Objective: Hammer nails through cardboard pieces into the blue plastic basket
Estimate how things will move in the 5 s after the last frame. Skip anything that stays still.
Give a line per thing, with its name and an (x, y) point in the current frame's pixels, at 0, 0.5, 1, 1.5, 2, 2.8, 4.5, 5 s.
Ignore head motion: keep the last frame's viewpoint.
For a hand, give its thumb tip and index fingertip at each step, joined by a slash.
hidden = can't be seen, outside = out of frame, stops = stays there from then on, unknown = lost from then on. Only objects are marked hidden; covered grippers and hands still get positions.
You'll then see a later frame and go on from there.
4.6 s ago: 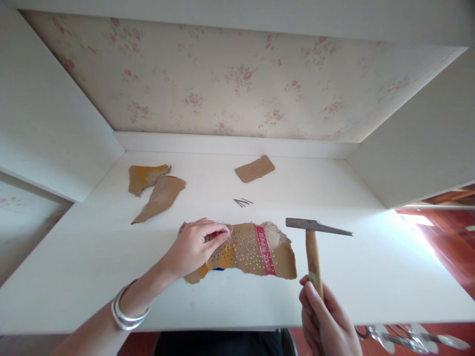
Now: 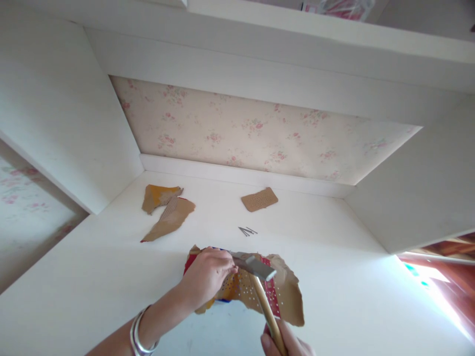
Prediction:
wooden-handled hammer: hidden hidden hidden (330, 283) (328, 269) (334, 275) hidden hidden
perforated cardboard with red tape: (243, 284) (244, 284) (243, 282) (244, 278) (246, 277) (250, 273) (247, 272) (245, 272)
left hand: (236, 265)/(235, 277) (235, 265)/(234, 276) (235, 266)/(235, 276) (236, 271)/(242, 269) (230, 263)/(242, 259) (252, 286)/(246, 254) (252, 286)/(243, 257) (253, 286)/(243, 257)

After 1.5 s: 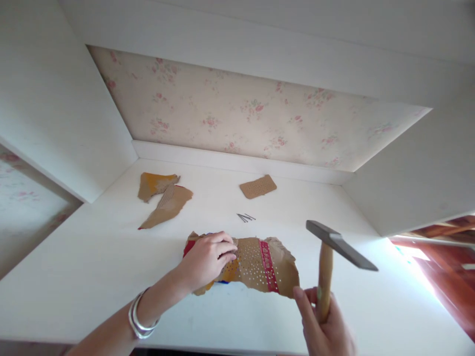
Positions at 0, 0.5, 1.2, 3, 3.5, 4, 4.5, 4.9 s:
wooden-handled hammer: (326, 265) (325, 252) (330, 258) hidden hidden (293, 249) (303, 244) (296, 246)
left hand: (234, 256)/(239, 254) (228, 248)/(240, 245) (249, 270)/(244, 240) (250, 269)/(241, 243) (250, 269)/(241, 243) (250, 269)/(241, 242) (248, 258)/(244, 234) (246, 259)/(246, 237)
right hand: (297, 287)/(303, 304) (294, 271)/(307, 286) (311, 279)/(313, 303) unknown

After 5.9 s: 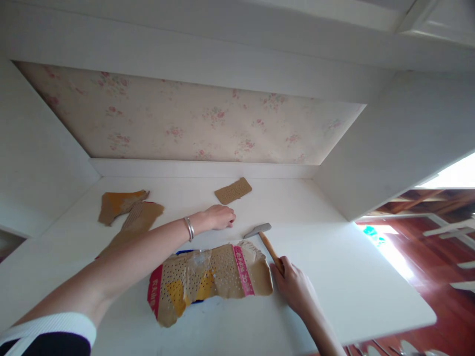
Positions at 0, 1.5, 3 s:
wooden-handled hammer: (269, 248) (284, 260) (276, 257)
left hand: (230, 225)/(228, 225) (206, 253)/(204, 254) (208, 255)/(211, 258)
right hand: (275, 264)/(277, 271) (267, 276)/(274, 288) (259, 274)/(271, 286)

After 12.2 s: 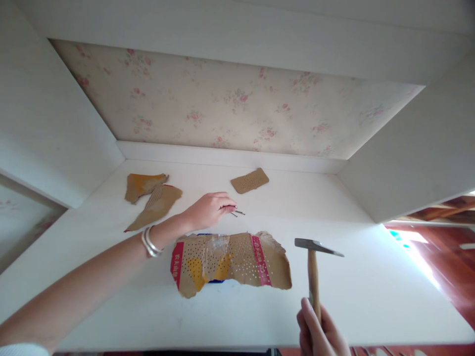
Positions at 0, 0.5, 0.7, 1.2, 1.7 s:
wooden-handled hammer: hidden (311, 253) (301, 248) (318, 250) (301, 248)
perforated cardboard with red tape: (229, 258) (232, 258) (228, 255) (240, 254) (237, 256)
metal nail: (226, 207) (197, 250) (194, 248) (204, 251) (207, 256)
left hand: (235, 208)/(238, 211) (215, 246)/(214, 249) (210, 245)/(211, 245) (219, 248)/(221, 248) (224, 251)/(224, 255)

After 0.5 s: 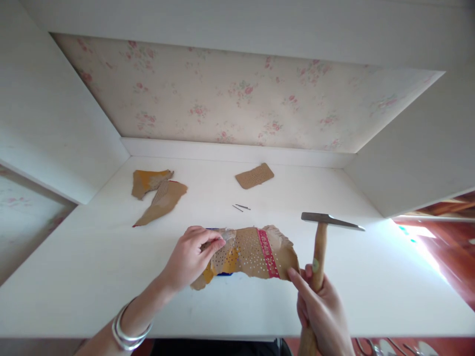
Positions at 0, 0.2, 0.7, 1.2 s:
wooden-handled hammer: (320, 247) (309, 243) (327, 244) (309, 243)
metal nail: (206, 244) (202, 243) (212, 245) (215, 250)
left hand: (223, 241)/(222, 243) (218, 239)/(219, 240) (227, 242)/(229, 243) (232, 245)/(232, 249)
right hand: (289, 267)/(303, 279) (284, 262)/(297, 275) (300, 255)/(311, 265) (289, 251)/(299, 260)

